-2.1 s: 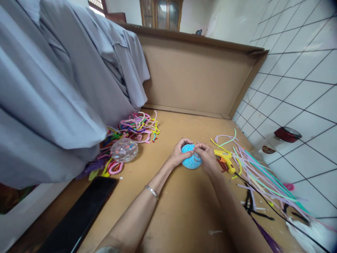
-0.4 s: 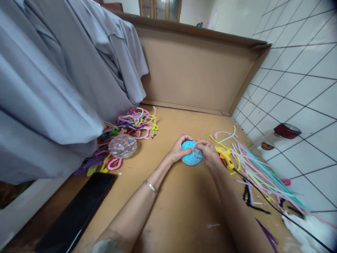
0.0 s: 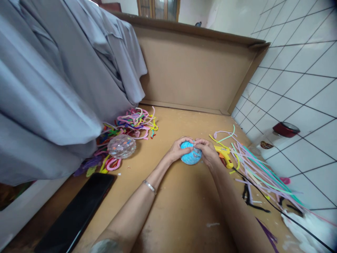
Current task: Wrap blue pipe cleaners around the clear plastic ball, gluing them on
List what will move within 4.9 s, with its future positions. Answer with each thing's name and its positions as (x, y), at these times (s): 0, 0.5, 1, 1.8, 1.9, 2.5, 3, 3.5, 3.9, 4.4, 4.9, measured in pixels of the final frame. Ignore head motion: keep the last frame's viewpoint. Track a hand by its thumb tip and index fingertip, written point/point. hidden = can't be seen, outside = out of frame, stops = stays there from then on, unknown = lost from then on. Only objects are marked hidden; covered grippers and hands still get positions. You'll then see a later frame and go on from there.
left hand: (194, 150)/(193, 144) (193, 150)/(192, 144) (193, 149)/(190, 142) (193, 150)/(190, 142) (193, 150)/(190, 142) (194, 150)/(190, 142) (194, 151)/(191, 142) (194, 150)/(194, 146) (193, 149)/(193, 145) (190, 146)/(191, 144) (187, 145)/(191, 143)

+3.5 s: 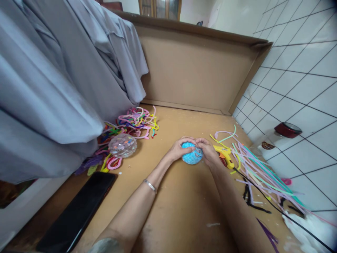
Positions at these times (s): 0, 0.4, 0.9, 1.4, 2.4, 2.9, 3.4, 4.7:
left hand: (195, 150)/(195, 145) (193, 148)/(194, 145) (191, 146)/(192, 144) (188, 145)/(192, 143) (194, 155)/(192, 142) (194, 154)/(192, 141) (192, 151)/(191, 140) (194, 150)/(193, 141)
right hand: (195, 146)/(196, 144) (196, 144)/(197, 142) (193, 151)/(195, 150) (192, 150)/(195, 151) (193, 151)/(194, 149) (192, 146)/(189, 147) (202, 137)/(201, 143) (197, 144)/(194, 145)

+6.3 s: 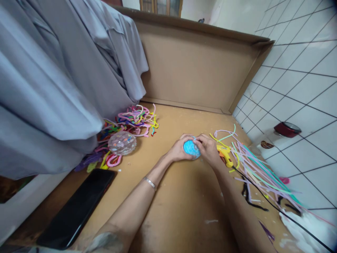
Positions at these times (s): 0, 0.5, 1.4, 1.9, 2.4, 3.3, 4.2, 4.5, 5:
plastic ball wrapped in blue pipe cleaners: (191, 148) (190, 146) (187, 141) (190, 144) (183, 139) (187, 142) (188, 145) stops
yellow hot glue gun: (224, 151) (224, 151) (220, 139) (215, 129) (212, 146) (220, 128) (209, 129) stops
left hand: (195, 159)/(196, 141) (193, 154)/(192, 138) (190, 146)/(184, 133) (192, 150)/(188, 135) (186, 143)/(180, 130) (191, 147)/(185, 133) (191, 150)/(188, 135) stops
right hand: (194, 140)/(193, 144) (192, 140)/(192, 139) (218, 144)/(226, 143) (215, 135)/(222, 130) (211, 150)/(219, 147) (219, 135)/(227, 132) (212, 135)/(216, 134) stops

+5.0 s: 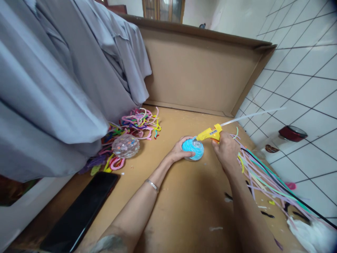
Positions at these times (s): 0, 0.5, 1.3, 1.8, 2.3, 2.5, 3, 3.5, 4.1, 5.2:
yellow hot glue gun: (211, 133) (211, 133) (211, 133) (211, 134) (212, 133) (212, 134) (212, 133) (214, 133) (229, 155) (233, 162)
right hand: (215, 140)/(217, 138) (215, 140)/(217, 138) (216, 140)/(218, 139) (216, 141)/(218, 139) (216, 140)/(218, 138) (216, 141)/(219, 139) (216, 140)/(219, 138) (216, 140)/(220, 139) (227, 158)/(235, 161) (217, 149)/(215, 147)

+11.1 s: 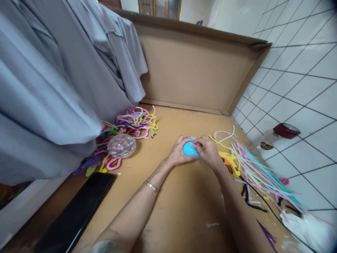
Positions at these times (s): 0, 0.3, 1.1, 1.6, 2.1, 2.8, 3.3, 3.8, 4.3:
right hand: (195, 146)/(192, 144) (201, 142)/(196, 142) (198, 144)/(193, 140) stops

